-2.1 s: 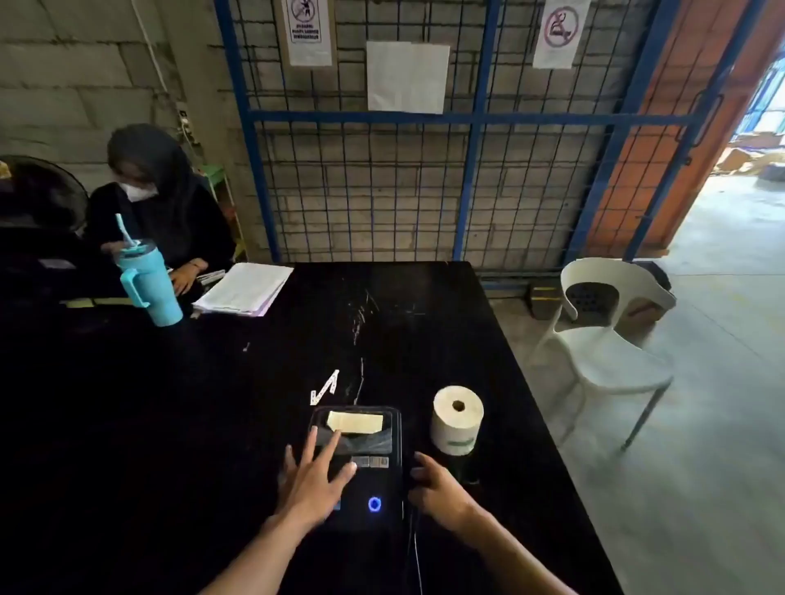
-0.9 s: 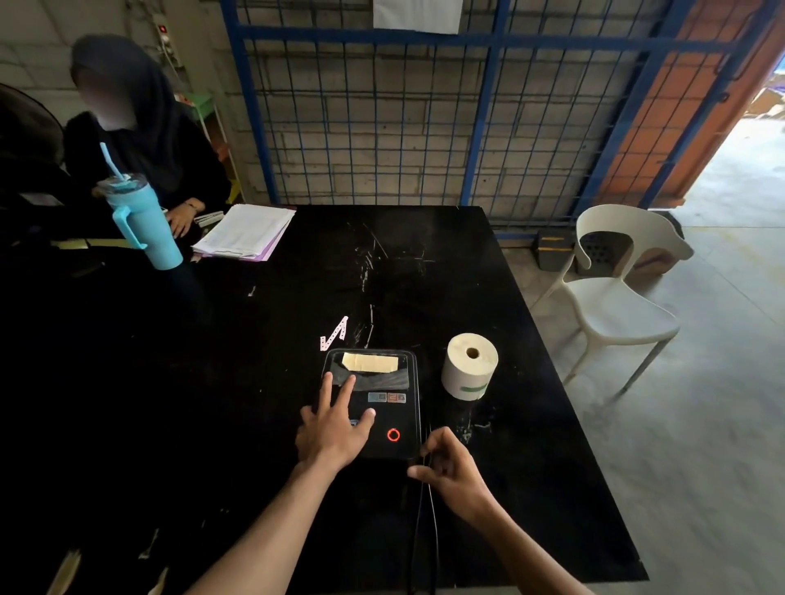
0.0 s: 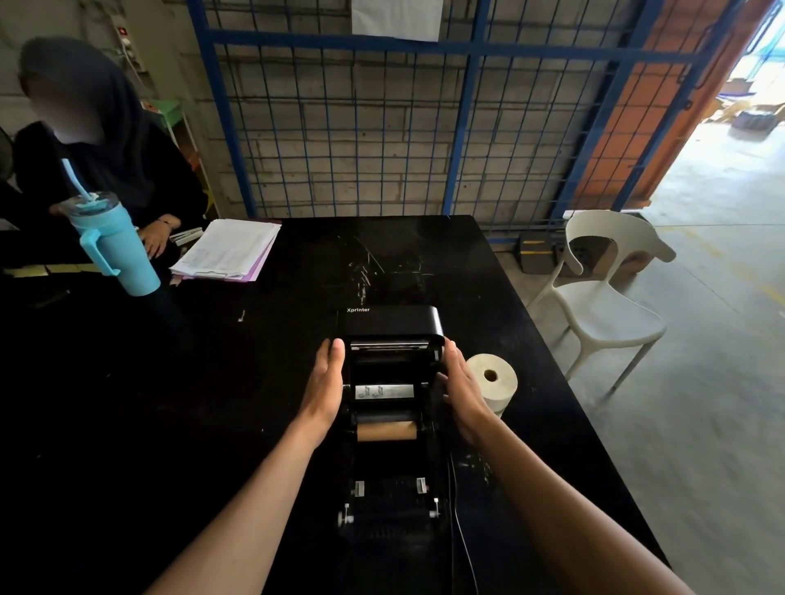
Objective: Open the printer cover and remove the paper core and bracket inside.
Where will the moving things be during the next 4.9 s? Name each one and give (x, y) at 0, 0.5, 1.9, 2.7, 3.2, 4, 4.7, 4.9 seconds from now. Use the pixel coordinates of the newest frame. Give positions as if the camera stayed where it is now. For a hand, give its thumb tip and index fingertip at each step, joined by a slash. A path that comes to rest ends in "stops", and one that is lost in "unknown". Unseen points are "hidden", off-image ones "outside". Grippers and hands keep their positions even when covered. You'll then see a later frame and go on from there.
brown cardboard core: (386, 431) (386, 431) (550, 460) (562, 482) (559, 476) (521, 490) (518, 479) (518, 478)
black roll bracket spindle: (420, 429) (416, 429) (546, 464) (590, 479) (600, 469) (585, 483) (568, 486) (571, 485)
black bracket end plate: (353, 432) (350, 430) (511, 456) (504, 479) hidden hidden hidden hidden
left hand: (341, 340)/(330, 335) (344, 393)/(331, 388) (499, 449)/(493, 436) (514, 488)/(485, 473) (568, 479)/(546, 453) (534, 500)/(529, 502) (535, 487)/(525, 487) (533, 484)/(523, 483)
right hand: (447, 341)/(430, 336) (413, 403)/(429, 387) (593, 458)/(584, 440) (602, 471)/(594, 462) (595, 466)/(583, 450) (566, 454)/(550, 450) (543, 457)/(530, 444) (544, 449)/(533, 443)

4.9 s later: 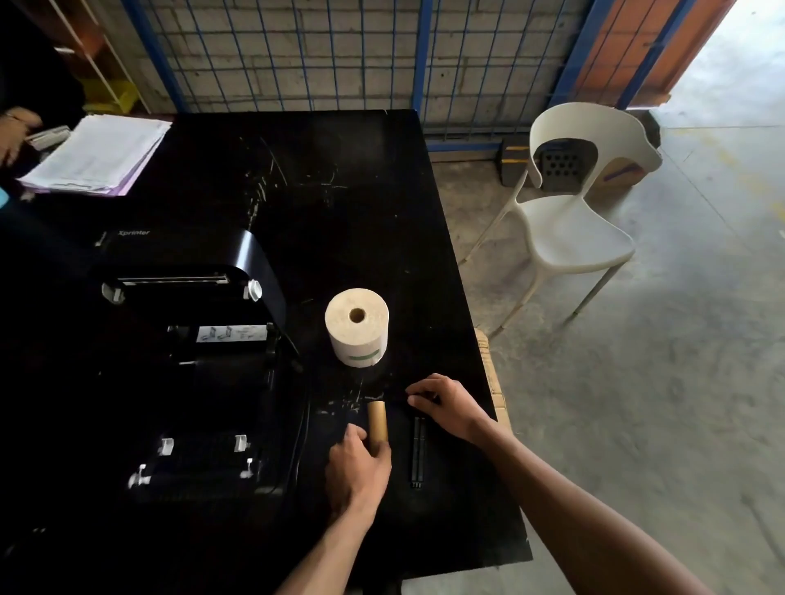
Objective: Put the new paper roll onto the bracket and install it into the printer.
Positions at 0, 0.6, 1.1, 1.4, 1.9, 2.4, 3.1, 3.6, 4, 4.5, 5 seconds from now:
white paper roll: (357, 328) (359, 325) (359, 325) (356, 337) (341, 362) (306, 404) (280, 436) (279, 448) (286, 466) (292, 461) (295, 450)
green tape strip: (364, 356) (364, 352) (364, 350) (364, 348) (348, 374) (304, 428) (267, 491) (341, 532) (345, 525) stops
left hand: (383, 438)/(372, 437) (373, 344)/(358, 308) (383, 340)/(358, 316) (350, 321)/(336, 323) (319, 354)/(324, 360) (267, 403)/(276, 392) (239, 428)/(258, 437) (234, 454)/(250, 457) (240, 476)/(257, 475) (248, 471)/(262, 462) (248, 465)/(268, 449)
right hand: (411, 398)/(405, 389) (376, 365)/(392, 327) (367, 357)/(385, 324) (375, 352)/(378, 314) (347, 371)/(348, 342) (303, 423)/(304, 402) (279, 499)/(274, 489) (351, 515)/(341, 519) (348, 510)/(343, 514) (392, 440)/(392, 426) (422, 419)/(435, 395)

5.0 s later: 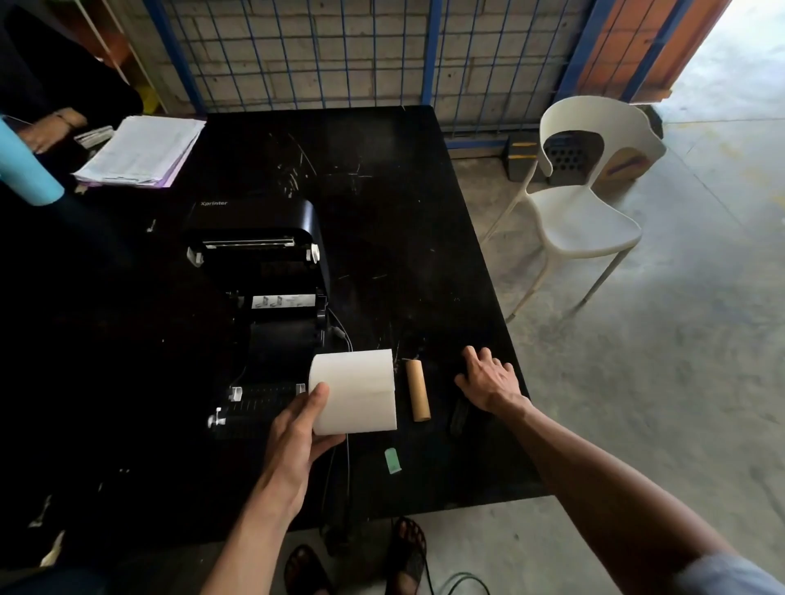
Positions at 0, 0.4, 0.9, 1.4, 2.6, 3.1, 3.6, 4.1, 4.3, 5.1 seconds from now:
white paper roll: (353, 391) (354, 376) (342, 371) (355, 366) (433, 354) (466, 368) (482, 363) (466, 367) (467, 372) (459, 376)
black roll bracket spindle: (462, 407) (447, 351) (432, 352) (443, 354) hidden (433, 353) (451, 350) (434, 357) (432, 361) (424, 367)
left hand: (326, 390)/(333, 387) (325, 382)/(334, 374) (312, 384)/(324, 369) (325, 381)/(339, 365) (414, 366)/(396, 350) (391, 357)/(395, 361) (391, 394)/(374, 382) (378, 392)/(368, 378) (375, 391)/(366, 377) (386, 372)/(377, 366)
right hand: (456, 375)/(467, 356) (477, 331)/(464, 339) (472, 335)/(455, 348) (494, 341)/(476, 347) (453, 329)/(437, 325) (503, 349)/(481, 347) (521, 348)/(499, 345) (497, 350)/(482, 347) (496, 354)/(482, 351) (490, 357)/(471, 354)

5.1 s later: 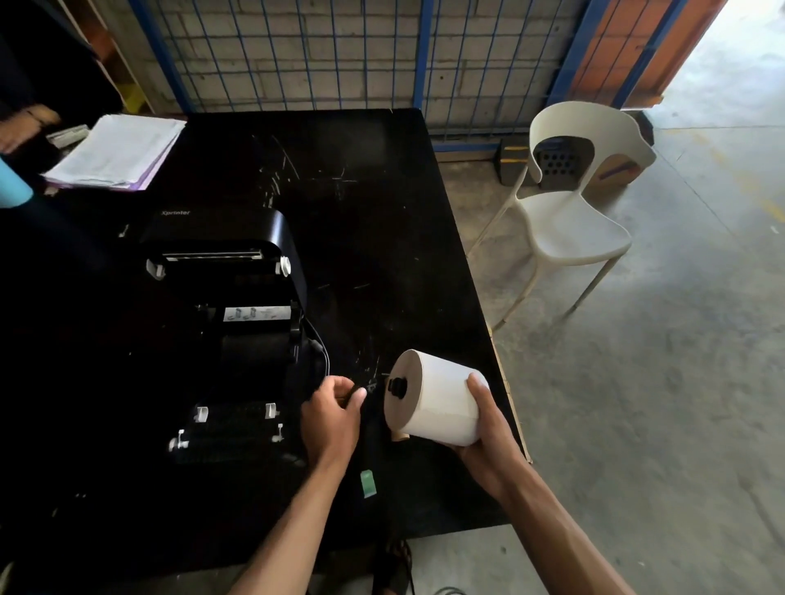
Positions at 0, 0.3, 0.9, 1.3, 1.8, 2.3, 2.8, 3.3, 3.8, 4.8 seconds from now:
white paper roll: (434, 397) (411, 396) (362, 402) (325, 398) (238, 399) (187, 382) (191, 359) (215, 354) (229, 356) (227, 359)
black roll bracket spindle: (397, 388) (367, 388) hidden hidden hidden hidden hidden hidden hidden hidden
black bracket end plate: (350, 395) (353, 391) (311, 404) (269, 408) hidden hidden hidden hidden hidden hidden
left hand: (360, 389)/(351, 383) (350, 375)/(345, 360) (306, 397)/(306, 380) (268, 403)/(271, 381) (195, 398)/(224, 387) (165, 371)/(192, 388) (167, 356)/(185, 357) (196, 369)/(193, 344) (207, 371)/(199, 347) (206, 372)/(190, 342)
right hand: (466, 378)/(448, 373) (436, 374)/(420, 372) (384, 381)/(367, 369) (344, 372)/(335, 358) (226, 383)/(305, 330) (168, 373)/(237, 348) (172, 373)/(238, 342) (209, 390)/(262, 335) (232, 393)/(275, 342) (222, 400)/(270, 345)

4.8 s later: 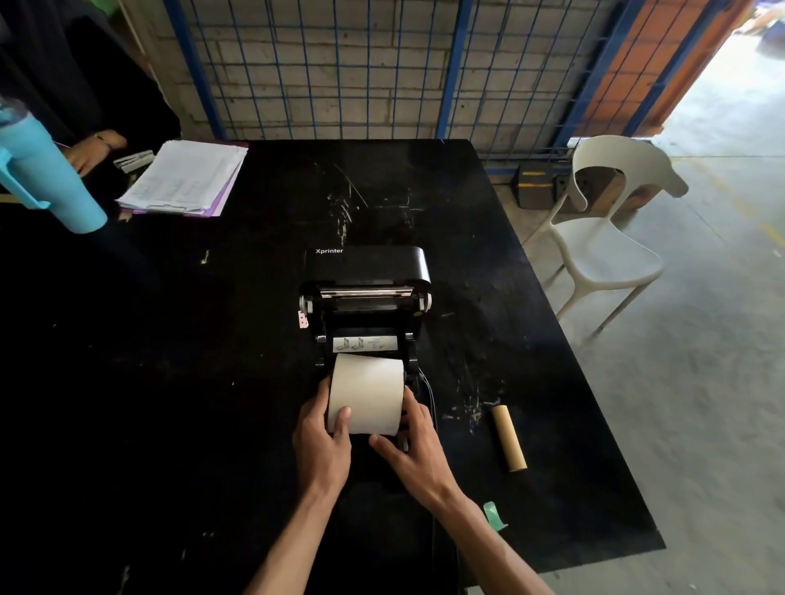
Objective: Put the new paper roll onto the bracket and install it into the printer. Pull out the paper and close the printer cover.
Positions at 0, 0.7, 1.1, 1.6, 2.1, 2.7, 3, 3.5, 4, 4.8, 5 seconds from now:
left hand: (347, 407)/(326, 376) (348, 405)/(324, 377) (347, 407)/(323, 376) (348, 407)/(321, 378) (339, 427)/(332, 422) (342, 428)/(335, 427) (338, 426)/(332, 425) (335, 427)/(328, 425) (338, 431)/(328, 426) (371, 464)/(370, 446) (370, 466)/(370, 448)
right hand: (371, 436)/(403, 379) (369, 428)/(403, 370) (369, 426)/(404, 372) (366, 426)/(401, 373) (389, 418)/(400, 377) (394, 423)/(405, 394) (393, 428)/(408, 415) (393, 437)/(414, 420) (398, 425)/(415, 407) (396, 430)/(410, 412) (395, 429)/(408, 406)

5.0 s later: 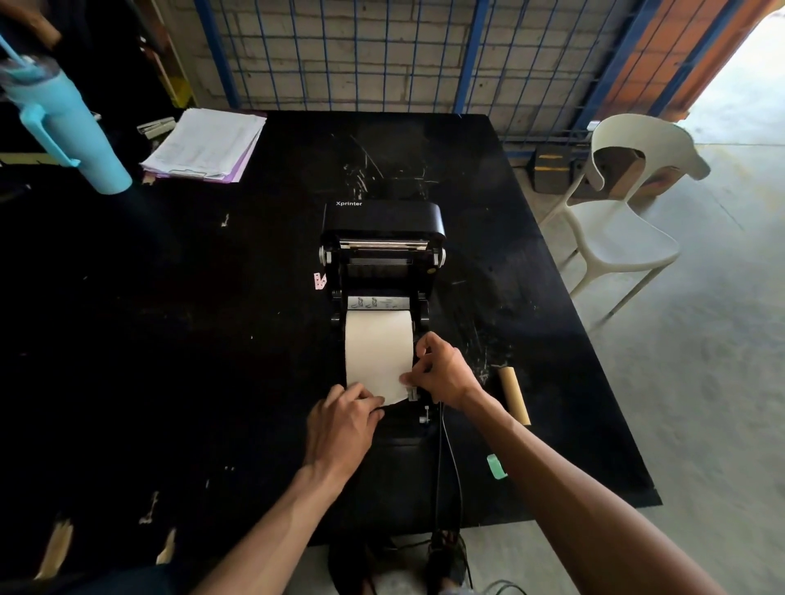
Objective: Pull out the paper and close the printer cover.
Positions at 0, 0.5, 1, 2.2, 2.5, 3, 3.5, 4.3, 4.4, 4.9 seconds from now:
black label printer's hinged cover: (383, 239) (383, 239) (383, 239) (383, 239) (383, 239) (383, 239) (383, 239) (388, 277) (389, 286) (383, 342)
left hand: (382, 410)/(382, 395) (375, 414)/(379, 403) (384, 421)/(384, 402) (359, 466)/(368, 454) (365, 478)/(372, 469) (336, 486)/(375, 460) (338, 381)/(361, 359) (344, 272)/(318, 254) (344, 287)/(319, 267) (348, 372)/(325, 348)
right hand: (406, 380)/(419, 359) (403, 381)/(424, 359) (406, 385)/(420, 366) (407, 468)/(411, 460) (408, 477)/(413, 469) (404, 470)/(408, 449) (418, 369)/(420, 353) (416, 277)/(439, 256) (422, 295)/(442, 266) (425, 409)/(440, 337)

